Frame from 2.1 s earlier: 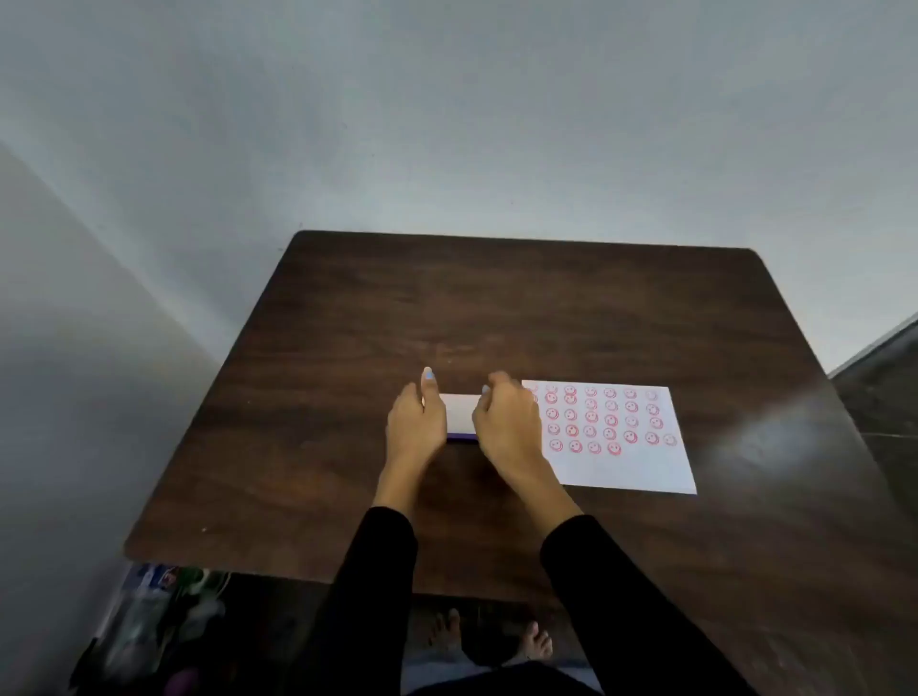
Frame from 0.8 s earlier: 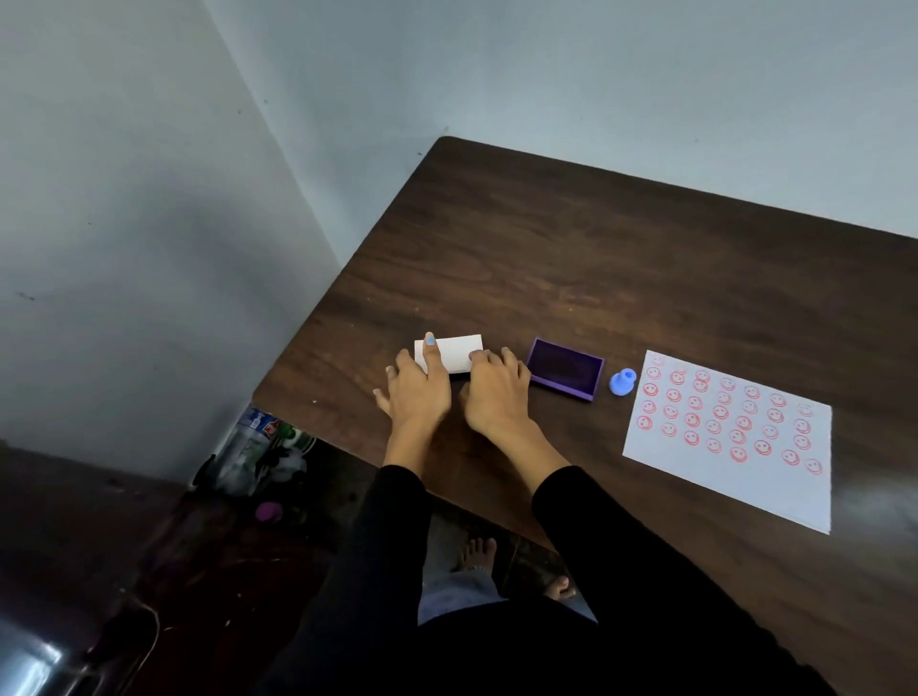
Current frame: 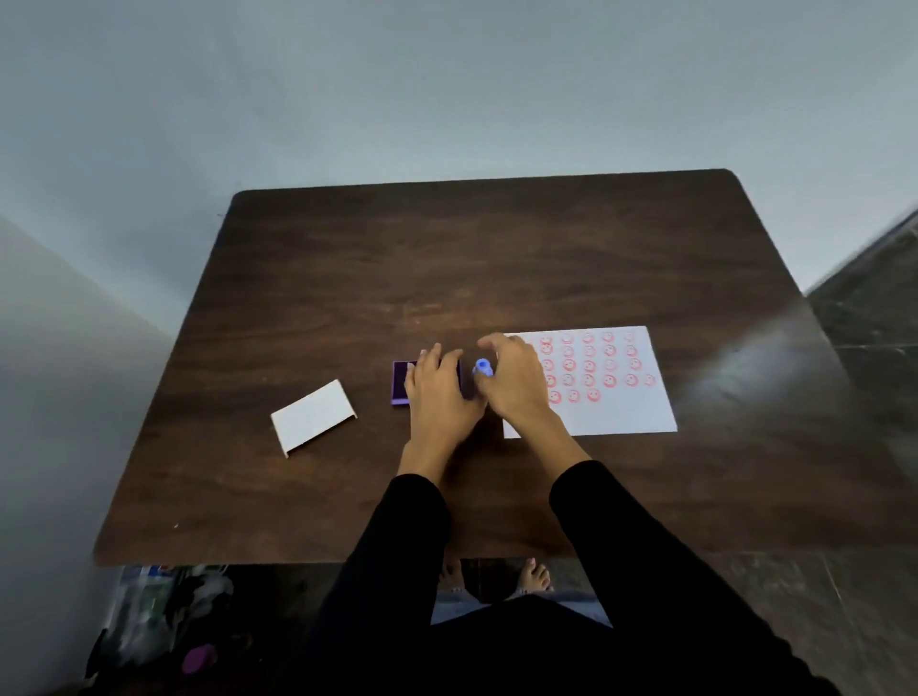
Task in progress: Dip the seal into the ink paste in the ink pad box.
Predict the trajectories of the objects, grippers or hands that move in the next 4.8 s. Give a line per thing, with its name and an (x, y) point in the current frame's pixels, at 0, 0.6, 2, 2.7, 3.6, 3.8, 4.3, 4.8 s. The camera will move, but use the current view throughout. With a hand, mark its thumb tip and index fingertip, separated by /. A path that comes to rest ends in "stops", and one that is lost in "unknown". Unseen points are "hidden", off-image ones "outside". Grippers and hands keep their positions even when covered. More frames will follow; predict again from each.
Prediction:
small blue stamp: (483, 367) (482, 363) (490, 365) (500, 318) (445, 351) (424, 373) stops
round blue stamp cap: (478, 376) (476, 375) (486, 384) (508, 411) stops
left hand: (481, 386)/(456, 348) (481, 379)/(465, 363) (493, 390)/(480, 378) (463, 404)/(386, 367) (462, 398)/(387, 365) (443, 401)/(387, 365) (428, 396)/(387, 365) (429, 399)/(387, 365)
right hand: (480, 370)/(480, 343) (483, 359)/(483, 357) (493, 365)/(478, 345) (501, 319)/(492, 313) (446, 350)/(446, 331) (428, 373)/(420, 354) (429, 380)/(423, 363) (430, 382)/(422, 368)

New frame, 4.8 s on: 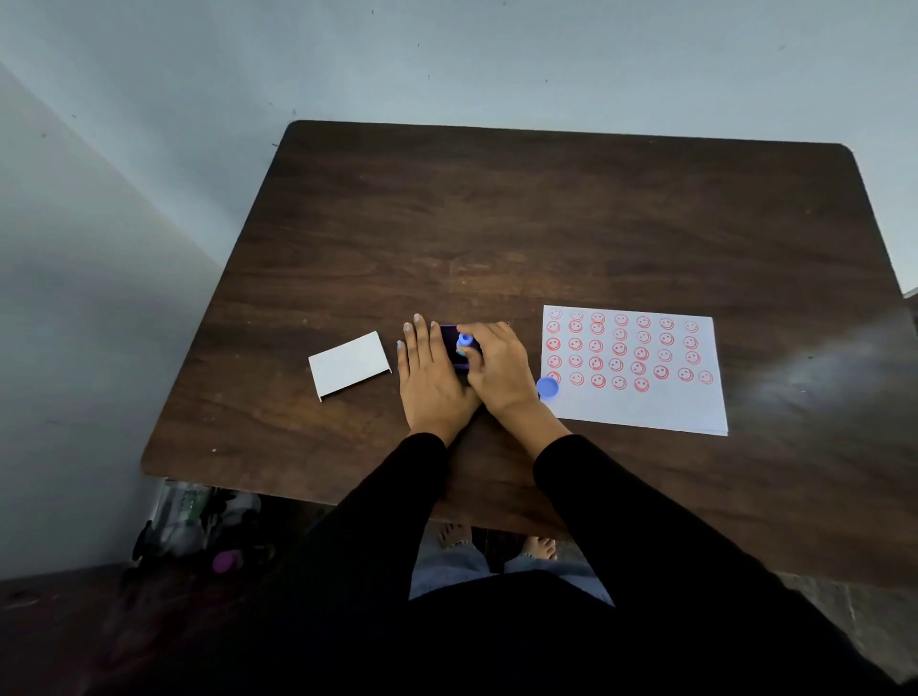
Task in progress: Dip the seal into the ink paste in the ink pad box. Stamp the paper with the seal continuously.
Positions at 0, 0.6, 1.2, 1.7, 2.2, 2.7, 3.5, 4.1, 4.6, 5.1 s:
small blue stamp: (465, 343) (466, 343) (546, 301) (611, 314) (701, 366) (682, 386) (673, 386) (673, 387) (674, 387) (749, 361)
round blue stamp cap: (546, 387) (546, 387) (546, 387) (530, 384) (510, 378) stops
left hand: (465, 363)/(427, 323) (472, 362)/(427, 322) (511, 368)/(449, 308) (535, 390)/(526, 373) (619, 387)/(604, 319) (615, 397)/(604, 335) (593, 376)/(592, 332) stops
right hand: (469, 346)/(463, 331) (466, 345)/(468, 338) (536, 297)/(550, 291) (604, 306)/(619, 303) (704, 360)/(714, 358) (675, 384)/(694, 375) (660, 386)/(680, 375) (659, 384)/(682, 373) (657, 383)/(677, 375) (742, 348)/(751, 356)

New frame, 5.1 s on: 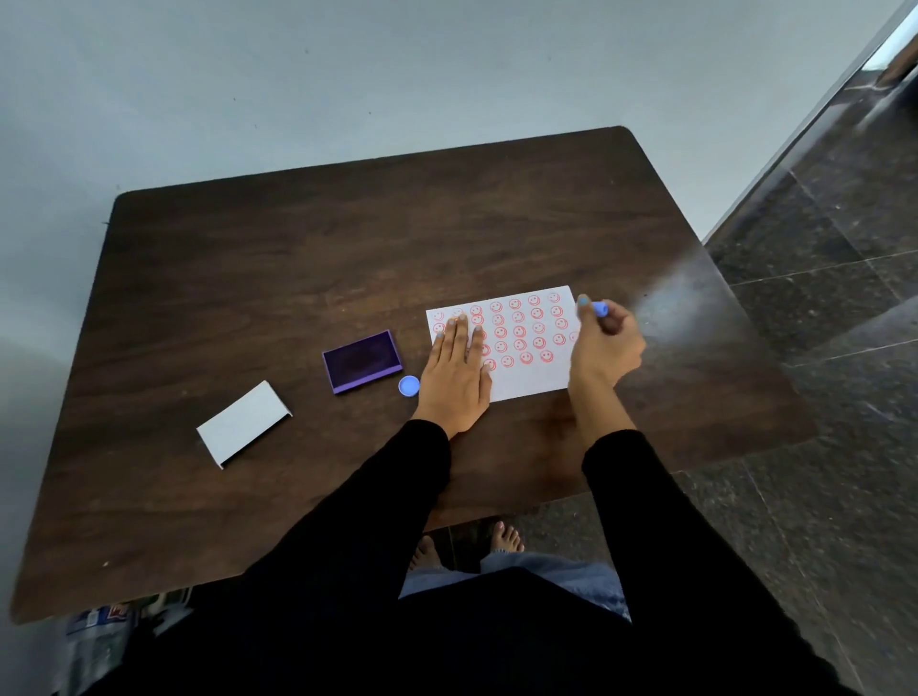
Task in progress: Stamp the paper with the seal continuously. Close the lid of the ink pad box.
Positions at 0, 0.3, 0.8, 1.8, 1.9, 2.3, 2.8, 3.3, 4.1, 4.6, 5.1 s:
white ink pad lid: (244, 422) (244, 422) (244, 422) (244, 422) (244, 422) (244, 422) (244, 422) (244, 422) (275, 372) (362, 356) (353, 360)
small blue stamp: (594, 309) (606, 270) (540, 278) (403, 313) (403, 313) (406, 319) (412, 331) (415, 342) stops
round blue stamp cap: (409, 386) (409, 386) (409, 386) (391, 323) (392, 323) (398, 327) (409, 340) (413, 353) (413, 353) hidden hidden
left hand: (487, 364)/(474, 323) (463, 356)/(433, 319) (423, 389)/(392, 393) (398, 330)/(383, 313) (399, 332)/(385, 312) (399, 338)/(385, 315) (366, 342)/(346, 307) (304, 336)/(274, 327) (225, 402)/(199, 405) (328, 381)/(289, 363) (319, 381)/(283, 361)
right hand: (586, 300)/(596, 304) (601, 259)/(612, 266) (534, 268)/(542, 275) (396, 309)/(398, 306) (398, 309)/(398, 306) (400, 320)/(397, 314) (411, 337)/(402, 323) (391, 317)/(382, 283) (300, 381)/(296, 346) (383, 368)/(386, 333) (371, 372)/(378, 337)

